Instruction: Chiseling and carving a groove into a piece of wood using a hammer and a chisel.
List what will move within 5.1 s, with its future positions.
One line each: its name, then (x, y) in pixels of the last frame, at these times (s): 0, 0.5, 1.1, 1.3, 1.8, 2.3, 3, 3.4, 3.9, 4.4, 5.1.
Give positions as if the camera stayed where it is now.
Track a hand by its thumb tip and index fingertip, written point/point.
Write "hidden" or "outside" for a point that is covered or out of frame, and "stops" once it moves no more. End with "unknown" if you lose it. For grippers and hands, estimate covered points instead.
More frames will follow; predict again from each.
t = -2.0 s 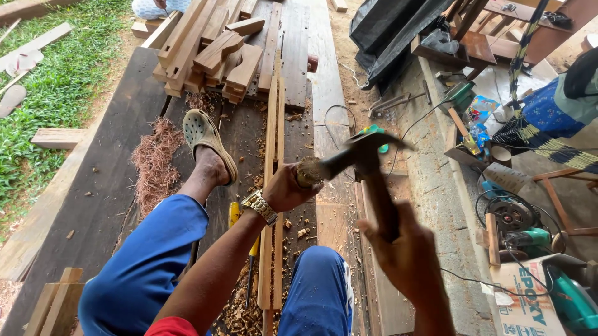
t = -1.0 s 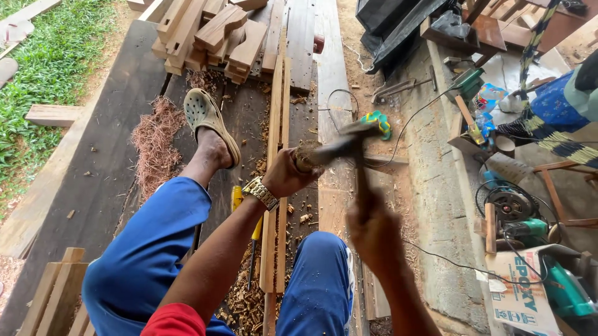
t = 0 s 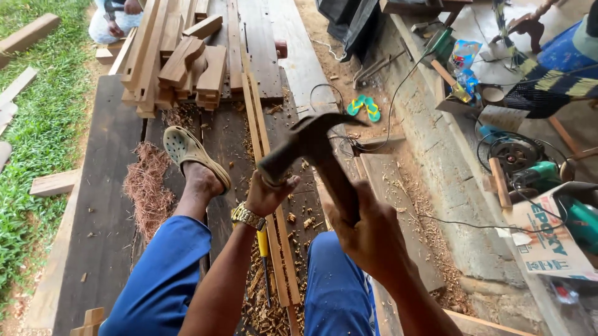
claw hammer with wooden handle: (323, 161) (321, 196) (364, 224) (365, 220) (373, 217) (376, 216) (379, 167) (337, 168) (310, 181) (308, 191) (307, 190)
chisel with round wooden handle: (271, 178) (276, 176) (286, 158) (293, 162) (292, 165) (293, 169) (296, 176) (283, 181) (271, 189) (271, 194) (268, 199)
left hand: (298, 180)/(292, 166) (292, 185)/(293, 181) (305, 167)/(299, 160) (312, 174)/(306, 170) (310, 178)/(299, 179) (310, 180)/(300, 179) (309, 191)/(306, 179) (304, 193)/(301, 181) (283, 178)/(287, 178) (302, 192)/(296, 183) (291, 187)/(294, 184)
right hand: (327, 213)/(341, 200) (328, 244)/(340, 225) (352, 268)/(372, 231) (353, 266)/(372, 227) (357, 263)/(379, 229) (356, 259)/(380, 227) (358, 213)/(383, 179) (340, 225)/(354, 176) (331, 228)/(338, 176) (328, 230)/(328, 183) (333, 237)/(334, 186)

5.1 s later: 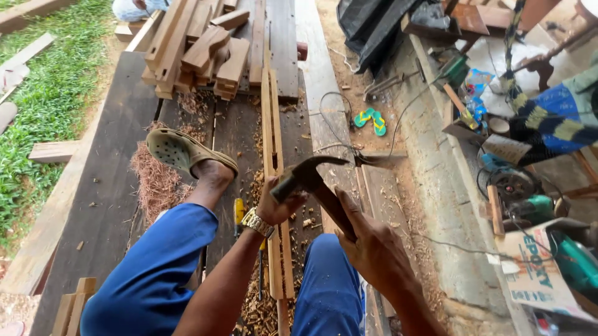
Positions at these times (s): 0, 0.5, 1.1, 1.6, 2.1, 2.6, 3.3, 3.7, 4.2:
claw hammer with wooden handle: (320, 191) (322, 195) (362, 246) (374, 258) (388, 252) (389, 249) (394, 228) (392, 200) (376, 195)
chisel with round wooden handle: (278, 196) (276, 192) (314, 273) (306, 178) (307, 182) (308, 185) (308, 190) (313, 194) (302, 194)
left hand: (302, 187)/(305, 184) (302, 199)/(302, 191) (327, 261)/(319, 259) (326, 191)/(318, 186) (326, 196)/(317, 193) (327, 199)/(318, 194) (325, 204)/(321, 196) (325, 210)/(325, 198) (319, 213)/(315, 201)
right hand: (341, 240)/(347, 190) (336, 239)/(345, 194) (352, 281)/(371, 250) (358, 292)/(381, 262) (366, 285)/(394, 258) (365, 282)/(392, 254) (368, 265)/(394, 233) (375, 236)/(406, 203) (359, 243)/(387, 198)

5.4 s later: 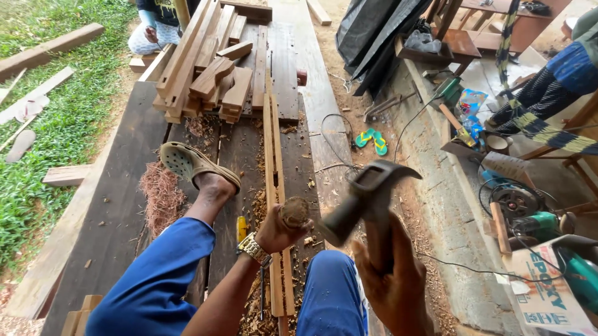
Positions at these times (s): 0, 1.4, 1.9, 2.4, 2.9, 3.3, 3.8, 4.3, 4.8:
claw hammer with wooden handle: (375, 211) (315, 265) (315, 264) (319, 262) stops
chisel with round wooden handle: (292, 215) (272, 219) (278, 219) (282, 217) (285, 218) (285, 218) (286, 216) (294, 238) (299, 225)
left hand: (307, 228)/(309, 217) (297, 230)/(296, 221) (295, 221)/(301, 222) (306, 221)/(296, 228) (309, 221)/(299, 228) (309, 222)/(299, 228) (309, 222)/(302, 224) (317, 248)/(311, 241) (315, 238)/(318, 224)
right hand: (351, 251)/(382, 214) (309, 300)/(320, 285) (312, 295)/(322, 282) (317, 292)/(327, 280) (317, 290)/(330, 283) (318, 286)/(330, 281) (316, 283)/(332, 282) (316, 282)/(331, 276) (313, 279)/(327, 277)

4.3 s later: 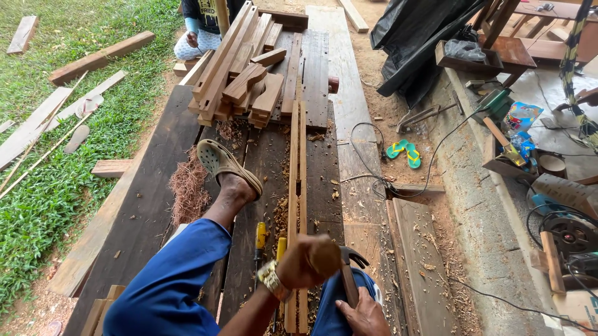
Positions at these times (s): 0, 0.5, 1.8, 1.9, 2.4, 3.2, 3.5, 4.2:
claw hammer with wooden handle: (348, 275) (347, 277) (348, 277) (349, 277) (350, 274) (372, 267) (416, 241) (402, 242)
chisel with round wooden handle: (320, 255) (326, 242) (333, 215) (332, 216) (331, 218) (332, 224) (331, 229) (319, 233)
left hand: (343, 268)/(338, 260) (342, 257)/(346, 243) (351, 233)/(341, 229) (351, 233)/(342, 227) (349, 235)/(340, 231) (345, 244)/(341, 234) (342, 248)/(342, 233) (334, 251)/(337, 236)
right hand: (339, 301)/(356, 296) (337, 299)/(352, 298) (338, 300)/(353, 295) (338, 299)/(353, 295) (340, 297)/(359, 284) (356, 290)/(366, 288) (390, 277)/(404, 268) (384, 292)/(406, 276)

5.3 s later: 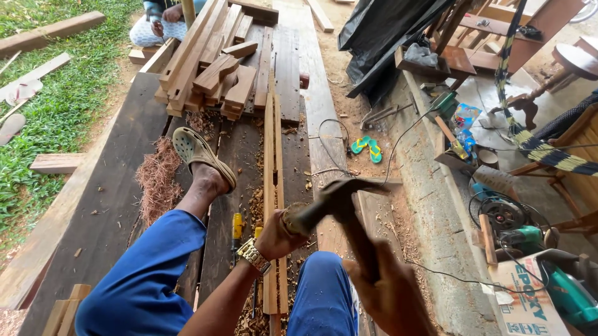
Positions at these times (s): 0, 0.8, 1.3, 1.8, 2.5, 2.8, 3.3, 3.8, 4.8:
claw hammer with wooden handle: (348, 219) (329, 231) (347, 273) (332, 289) (333, 287) (332, 286) (333, 284) (347, 280) (362, 238)
chisel with round wooden handle: (292, 221) (290, 221) (297, 218) (298, 197) (307, 198) (315, 208) (314, 212) (315, 219) (300, 230)
left hand: (310, 241)/(312, 228) (290, 212)/(310, 220) (315, 234)/(311, 226) (316, 207)/(314, 202) (325, 213)/(316, 214) (331, 224)/(321, 220) (329, 228)/(321, 222) (327, 236)/(324, 227) (312, 240)/(319, 231)
right hand: (350, 266)/(366, 254) (339, 270)/(350, 257) (332, 306)/(342, 298) (323, 318)/(339, 305) (322, 310)/(338, 304) (322, 309)/(339, 303) (322, 308)/(338, 299) (333, 301)/(342, 297) (358, 285)/(376, 247)

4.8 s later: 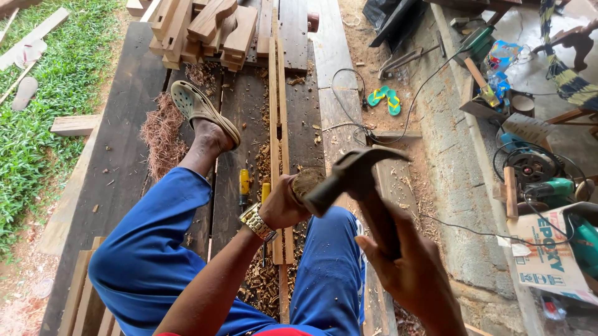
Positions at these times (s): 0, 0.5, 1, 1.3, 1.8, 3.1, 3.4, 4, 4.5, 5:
claw hammer with wooden handle: (366, 194) (337, 200) (336, 206) (396, 203) (349, 200) (342, 248) (342, 244) (352, 246) (359, 238) (363, 235)
chisel with round wooden handle: (303, 188) (291, 193) (293, 196) (301, 195) (281, 192) (298, 203) (320, 202) (320, 179) (319, 182) (318, 184)
left hand: (314, 197)/(323, 189) (313, 215)/(313, 200) (314, 217)/(310, 199) (321, 210)/(320, 201) (276, 178)/(300, 192) (297, 189)/(308, 201) (320, 199)/(326, 196) (335, 196)/(329, 189) (334, 200)/(329, 192) (333, 201)/(329, 193)
right hand: (360, 243)/(381, 204) (349, 250)/(363, 195) (349, 248)/(359, 196) (371, 239)/(399, 198) (349, 247)/(376, 197) (331, 268)/(343, 256) (329, 265)/(345, 253) (335, 266)/(343, 259) (341, 259)/(350, 252) (345, 258)/(353, 250)

